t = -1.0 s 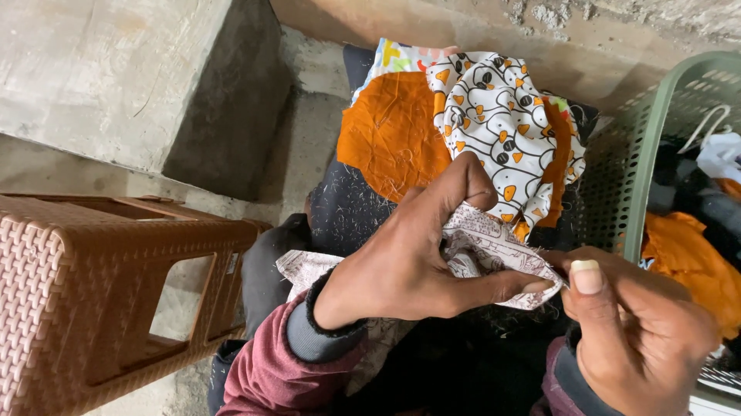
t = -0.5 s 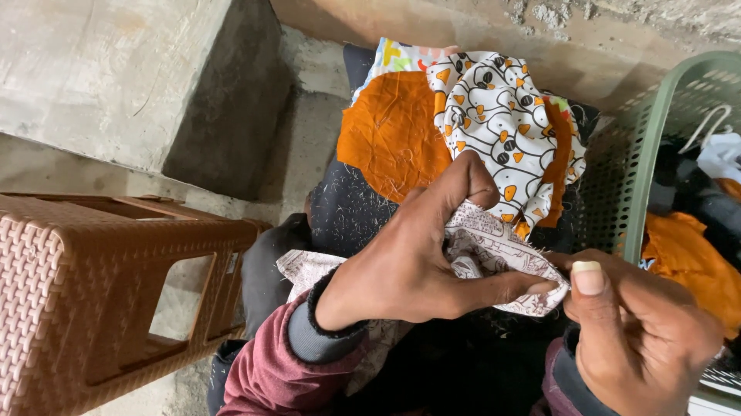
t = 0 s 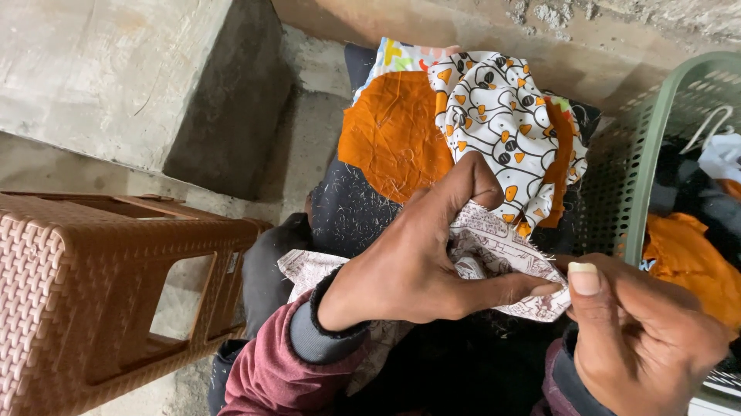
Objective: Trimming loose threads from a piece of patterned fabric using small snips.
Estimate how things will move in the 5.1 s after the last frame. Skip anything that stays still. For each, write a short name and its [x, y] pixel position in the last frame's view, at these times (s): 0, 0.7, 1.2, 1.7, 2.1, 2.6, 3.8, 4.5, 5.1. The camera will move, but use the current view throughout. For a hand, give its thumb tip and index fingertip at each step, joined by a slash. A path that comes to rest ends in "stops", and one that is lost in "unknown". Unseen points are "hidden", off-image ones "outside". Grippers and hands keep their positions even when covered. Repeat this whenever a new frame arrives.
white fabric with maroon print: [496, 254] [497, 256] [501, 251] [504, 251] [503, 251] [504, 256] [503, 255] [484, 234] [481, 281]
small metal thread snips: hidden [558, 263] hidden hidden hidden hidden hidden [585, 281] [663, 270]
left hand: [542, 290]/[475, 220] [539, 291]/[488, 221] [544, 289]/[492, 217] [547, 290]/[495, 216] [546, 288]/[497, 216] [546, 293]/[502, 219] [546, 293]/[501, 215] [530, 263]/[484, 194] [472, 255]/[479, 240]
right hand: [581, 262]/[581, 318] [583, 263]/[570, 303] [581, 257]/[566, 294] [581, 255]/[582, 306] [579, 258]/[569, 299] [584, 260]/[588, 326] [577, 254]/[569, 301] [525, 288]/[525, 262] [594, 255]/[616, 259]

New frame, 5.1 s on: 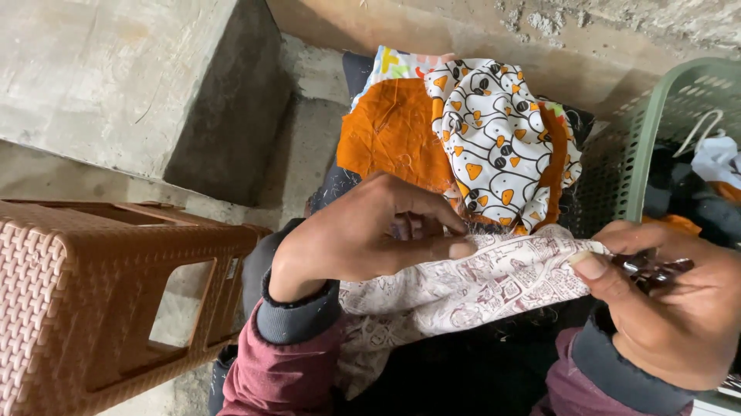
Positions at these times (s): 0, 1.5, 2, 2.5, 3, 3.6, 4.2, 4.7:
white fabric with maroon print: [475, 283] [496, 297] [487, 266] [478, 264] [478, 264] [476, 260] [478, 258] [484, 265]
small metal thread snips: [651, 270] [670, 301] [645, 285] [552, 280] [548, 279] [542, 275] [539, 269] [546, 281]
left hand: [464, 256]/[471, 242] [527, 265]/[520, 240] [534, 277]/[485, 250] [533, 296]/[493, 262] [535, 297]/[480, 253] [532, 294]/[479, 251] [531, 293]/[480, 244] [533, 305]/[489, 251]
right hand: [585, 256]/[605, 260] [603, 279]/[591, 261] [623, 290]/[581, 246] [572, 281]/[550, 284] [561, 279]/[542, 289] [555, 276]/[530, 291] [550, 264]/[530, 267] [562, 279]/[554, 279]

